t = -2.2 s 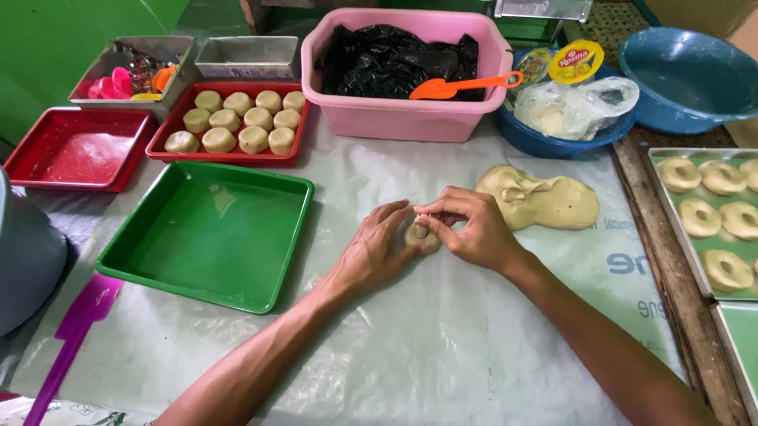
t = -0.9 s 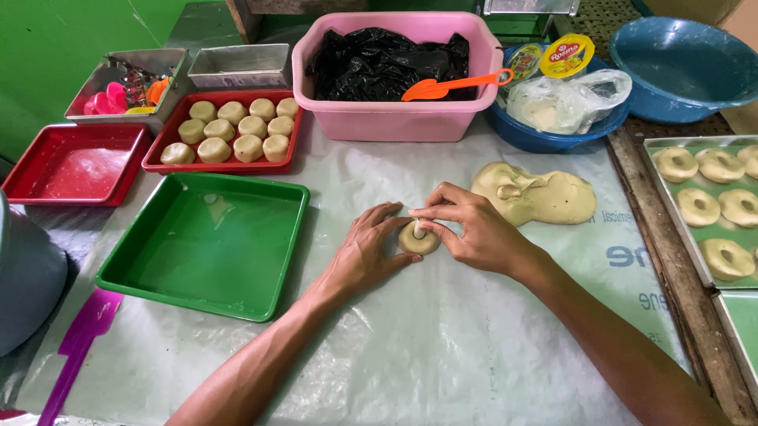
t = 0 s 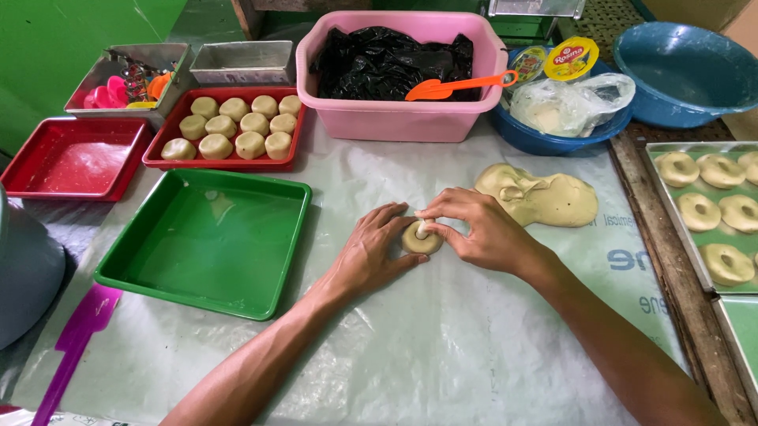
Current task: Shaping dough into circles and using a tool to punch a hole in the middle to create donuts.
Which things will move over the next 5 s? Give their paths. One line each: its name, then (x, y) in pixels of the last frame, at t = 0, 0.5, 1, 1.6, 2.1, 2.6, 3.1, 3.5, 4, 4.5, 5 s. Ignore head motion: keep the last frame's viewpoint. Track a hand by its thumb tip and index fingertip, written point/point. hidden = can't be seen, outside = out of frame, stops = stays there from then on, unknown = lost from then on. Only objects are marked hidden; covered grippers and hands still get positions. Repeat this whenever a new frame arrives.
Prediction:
white hole-punch tube: (423, 228) (422, 227) (424, 229) (463, 267) stops
left hand: (426, 262)/(417, 222) (426, 262)/(416, 222) (427, 258)/(416, 223) (407, 244)/(409, 224) (398, 235)/(391, 243) (399, 244)/(399, 244) (398, 238)/(391, 223) (396, 244)/(405, 232) (393, 258)/(405, 243) (411, 275)/(425, 249) (411, 275)/(404, 225)
right hand: (426, 226)/(425, 226) (420, 226)/(428, 223) (426, 217)/(432, 213) (459, 245)/(460, 245) (450, 244)/(457, 244) (450, 245)/(455, 243) (445, 237)/(449, 249) (446, 234)/(450, 240) (456, 243)/(452, 247) (459, 242)/(431, 230) (467, 245)/(423, 225)

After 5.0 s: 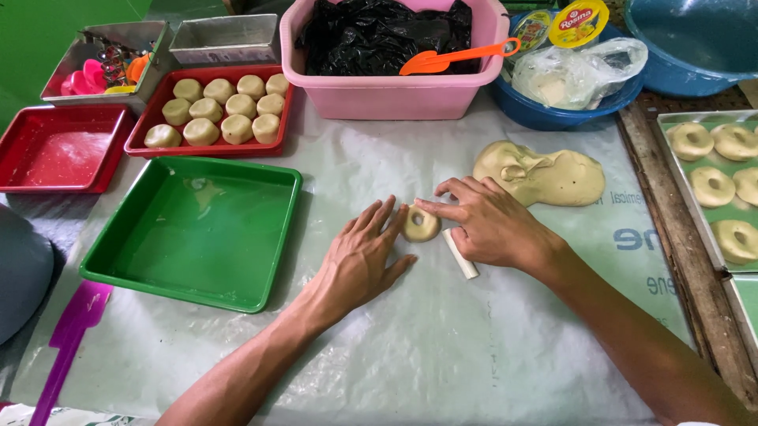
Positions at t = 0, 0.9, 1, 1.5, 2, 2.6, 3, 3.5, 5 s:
ring-shaped dough piece: (418, 222) (420, 225) (419, 225) (454, 192) outside outside outside outside outside
left hand: (410, 259)/(402, 208) (415, 252)/(406, 213) (410, 244)/(404, 210) (414, 200)/(398, 152) (568, 311)/(578, 244) (687, 411)/(716, 365) (649, 391)/(671, 341) (630, 386)/(652, 336) (460, 334)/(472, 315)
right hand: (467, 227)/(422, 207) (429, 212)/(421, 209) (423, 222)/(417, 209) (447, 184)/(436, 172) outside outside outside outside outside/(739, 147)

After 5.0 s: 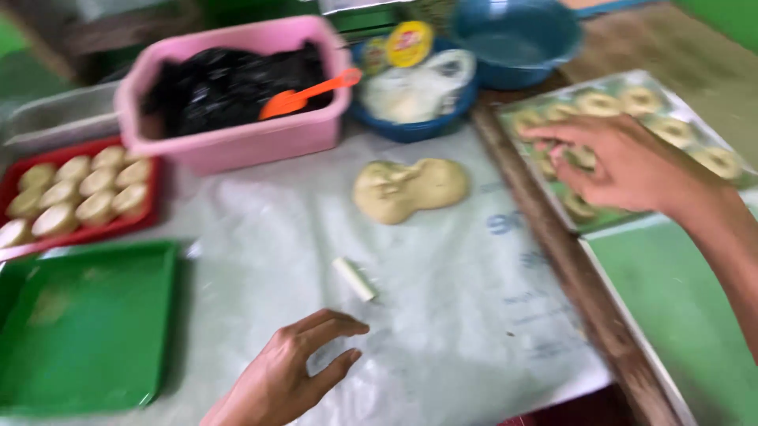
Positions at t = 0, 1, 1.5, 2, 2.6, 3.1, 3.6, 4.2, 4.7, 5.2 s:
green plastic tray: (80, 328) (1, 356) outside outside outside (16, 246) (54, 220) (62, 216) stops
red tray of dough balls: (73, 195) (73, 195) (93, 201) (127, 209) (174, 305) (179, 323) (174, 327) (165, 331) (119, 335) (58, 347)
left hand: (351, 361)/(362, 338) (133, 385)/(133, 381) (95, 419)/(81, 408) (49, 387)/(31, 381) (55, 319)/(41, 306) (110, 263)/(103, 257) (138, 230)/(133, 224) (90, 259)/(71, 246) outside (199, 375)/(197, 366)
right hand: (560, 162)/(529, 133) (119, 208)/(136, 213) (135, 211)/(141, 215) (154, 250)/(158, 244) (226, 307)/(228, 280) (247, 324)/(242, 299) (245, 326)/(244, 298) (241, 328)/(253, 290) (190, 354)/(216, 306) (187, 316)/(163, 295)

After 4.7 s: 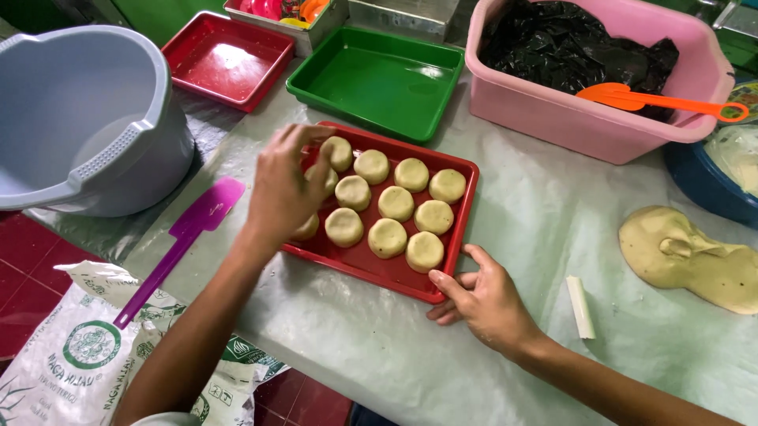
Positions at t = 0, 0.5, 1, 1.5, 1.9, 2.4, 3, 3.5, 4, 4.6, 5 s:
red tray of dough balls: (368, 211) (322, 186) stops
round dough ball: (447, 186) (447, 186) (399, 172) (401, 175) (403, 175) (405, 183) (406, 179) (546, 213) (557, 242) (565, 266) (562, 262)
left hand: (329, 152)/(331, 135) (499, 335)/(501, 324) (512, 286)/(503, 278) (505, 278)/(485, 275) (506, 270)/(486, 270) (507, 276)/(488, 276) (503, 277)/(507, 265) (503, 203)/(519, 213) (564, 247)/(552, 243) (568, 276)/(562, 265) (563, 254)/(558, 242)
right hand: (433, 279)/(452, 246) (430, 238)/(414, 203) (403, 204)/(395, 188) (405, 190)/(402, 166) (409, 192)/(404, 168) (403, 201)/(404, 176) (412, 194)/(409, 172) (559, 207)/(542, 183) (536, 265)/(557, 204) (529, 277)/(534, 234) (528, 268)/(547, 211)

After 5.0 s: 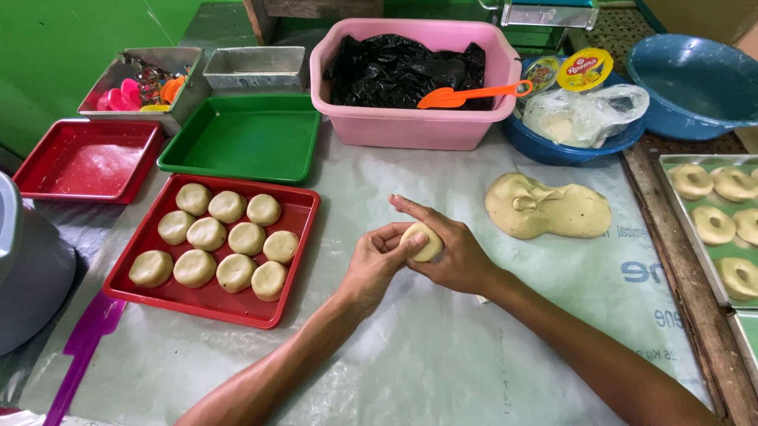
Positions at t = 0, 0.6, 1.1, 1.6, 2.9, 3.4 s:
round dough ball: (422, 243) (421, 254) (427, 245) (425, 250) (408, 235) (411, 246)
left hand: (423, 236)/(424, 227) (430, 259)/(412, 214) (441, 248)/(410, 203) (438, 268)/(404, 203) (424, 260)/(401, 200) (431, 257)/(403, 205)
right hand: (400, 258)/(393, 206) (400, 267)/(391, 239) (403, 252)/(404, 228) (400, 260)/(395, 230) (407, 257)/(400, 215) (401, 265)/(392, 231)

